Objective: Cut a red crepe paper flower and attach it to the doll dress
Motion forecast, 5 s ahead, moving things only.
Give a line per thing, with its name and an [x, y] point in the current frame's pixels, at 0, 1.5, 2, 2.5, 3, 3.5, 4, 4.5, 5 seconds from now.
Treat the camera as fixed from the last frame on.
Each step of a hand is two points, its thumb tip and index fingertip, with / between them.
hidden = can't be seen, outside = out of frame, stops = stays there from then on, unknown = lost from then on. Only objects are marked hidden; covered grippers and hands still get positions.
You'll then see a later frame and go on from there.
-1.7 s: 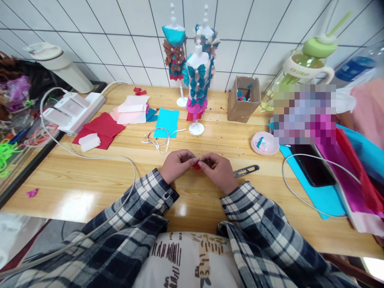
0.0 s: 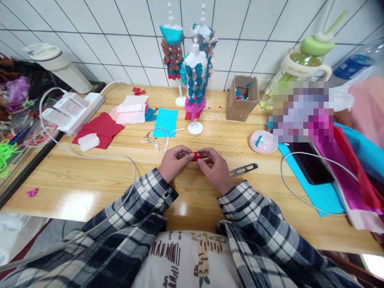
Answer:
red pleated crepe paper piece: [196, 156] [195, 161] [197, 165] [196, 158] [195, 159] [197, 161] [199, 162] [197, 158] [195, 158]
left hand: [197, 156]/[193, 156] [195, 162]/[195, 161] [199, 165]/[196, 164] [195, 162]/[193, 164] [197, 161]/[196, 161] [197, 161]/[196, 163] [198, 162]/[197, 162] [195, 155]/[193, 157] [199, 162]/[197, 162]
right hand: [199, 161]/[198, 156] [199, 165]/[193, 156] [200, 165]/[198, 164] [200, 167]/[196, 149] [199, 162]/[199, 161] stops

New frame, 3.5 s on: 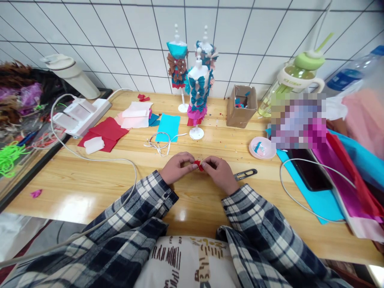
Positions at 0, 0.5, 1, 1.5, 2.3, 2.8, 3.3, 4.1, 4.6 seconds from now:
left hand: [199, 166]/[197, 167] [199, 166]/[198, 166] [196, 160]/[194, 161] [200, 166]/[198, 166] [191, 165]/[195, 166] [195, 169]/[195, 166] [196, 162]/[194, 162] [197, 161]/[197, 158] [198, 158]/[196, 159]
right hand: [203, 164]/[202, 168] [202, 163]/[203, 165] [201, 162]/[200, 164] [202, 163]/[201, 166] [198, 171]/[199, 167] [203, 168]/[201, 167] [201, 163]/[202, 163] [199, 164]/[198, 165] [200, 162]/[198, 159]

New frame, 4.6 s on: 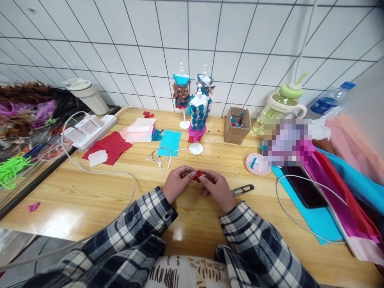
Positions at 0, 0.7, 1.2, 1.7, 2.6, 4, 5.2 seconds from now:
left hand: [198, 174]/[196, 174] [197, 175]/[195, 176] [197, 176]/[195, 177] [199, 180]/[198, 180] [191, 169]/[192, 170] [196, 173]/[195, 175] [195, 175]/[194, 176]

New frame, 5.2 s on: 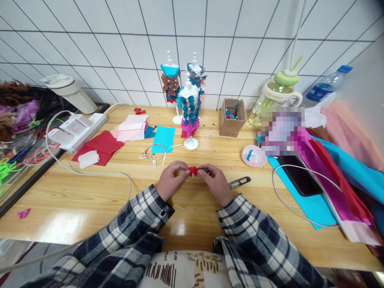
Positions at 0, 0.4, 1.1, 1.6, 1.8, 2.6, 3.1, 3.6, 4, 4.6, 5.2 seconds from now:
red pleated crepe paper piece: [193, 171] [193, 172] [193, 184] [196, 140] [200, 130] [202, 127] [205, 130] [206, 131] [208, 132] [209, 134] [208, 130]
mini mannequin with magenta skirt and blue bows: [190, 113] [190, 113] [190, 113] [188, 116] [185, 114] [200, 116] [204, 117] [203, 119] stops
left hand: [190, 171]/[189, 172] [192, 172]/[191, 173] [187, 186]/[190, 183] [191, 140]/[187, 131] [191, 134]/[190, 135] [198, 141]/[199, 142] [199, 143]/[201, 144] [203, 147]/[203, 148] stops
right hand: [198, 171]/[197, 172] [196, 173]/[195, 172] [199, 188]/[195, 188] [200, 141]/[202, 142] [204, 130]/[205, 132] [209, 125]/[209, 127] [210, 126]/[209, 129] [210, 126]/[210, 129] [212, 126]/[212, 128] [215, 128]/[213, 129] [213, 126]/[218, 124]

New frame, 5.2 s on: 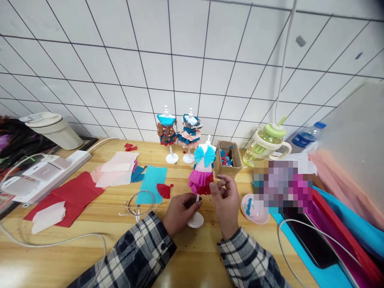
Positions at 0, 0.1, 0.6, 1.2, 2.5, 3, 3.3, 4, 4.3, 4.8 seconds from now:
red pleated crepe paper piece: [207, 186] [203, 183] [151, 207] [82, 285] [146, 252] [155, 259] [154, 257] [149, 256] [148, 260] [152, 261]
red pleated crepe paper piece: [164, 190] [164, 190] hidden hidden [178, 272] [174, 283] [171, 283] [163, 277] [167, 281] [169, 276]
mini mannequin with magenta skirt and blue bows: [202, 175] [198, 171] [142, 191] [89, 250] [153, 220] [167, 224] [167, 221] [163, 219] [165, 224] [166, 223]
left hand: [200, 202]/[199, 202] [198, 198]/[196, 199] [138, 233]/[151, 230] outside outside/[169, 270] outside/[182, 271] outside/[183, 265] outside/[178, 267] outside/[179, 274] outside/[185, 275]
right hand: [213, 183]/[218, 178] [220, 182]/[225, 178] [179, 209]/[178, 201] [170, 200]/[173, 200] [188, 287]/[171, 279] [191, 266]/[176, 247] [181, 272]/[171, 250] [186, 265]/[169, 244] [189, 269]/[170, 243] [188, 269]/[171, 239]

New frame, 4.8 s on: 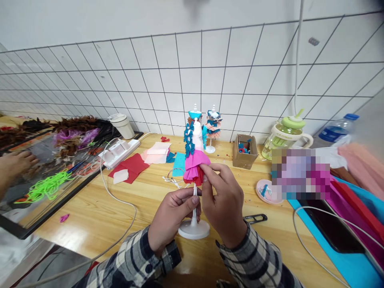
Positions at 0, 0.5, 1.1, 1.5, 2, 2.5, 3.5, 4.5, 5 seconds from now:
red pleated crepe paper piece: [188, 181] [192, 177] [195, 171] [197, 176] [188, 166] [202, 156] [200, 160] [157, 157] [150, 160]
red pleated crepe paper piece: [199, 178] [199, 167] [190, 177] [192, 178] [199, 163] [207, 155] hidden [166, 154] [160, 159]
mini mannequin with magenta skirt and blue bows: [196, 164] [196, 166] [188, 164] [193, 164] [186, 153] [204, 145] [202, 148] [150, 143] [153, 148]
left hand: [200, 197]/[206, 195] [200, 196]/[205, 196] [197, 193]/[198, 191] [197, 194]/[201, 191] [195, 175]/[198, 176] [206, 161]/[207, 161] [203, 163]/[206, 163] [166, 165]/[168, 170] [160, 167]/[163, 170]
right hand: [209, 181]/[200, 165] [201, 180]/[195, 171] [206, 174]/[208, 164] [206, 173]/[200, 169] [220, 184]/[215, 178] [250, 215]/[235, 206] [242, 205]/[235, 204] [222, 206]/[215, 201] [213, 211]/[206, 209]

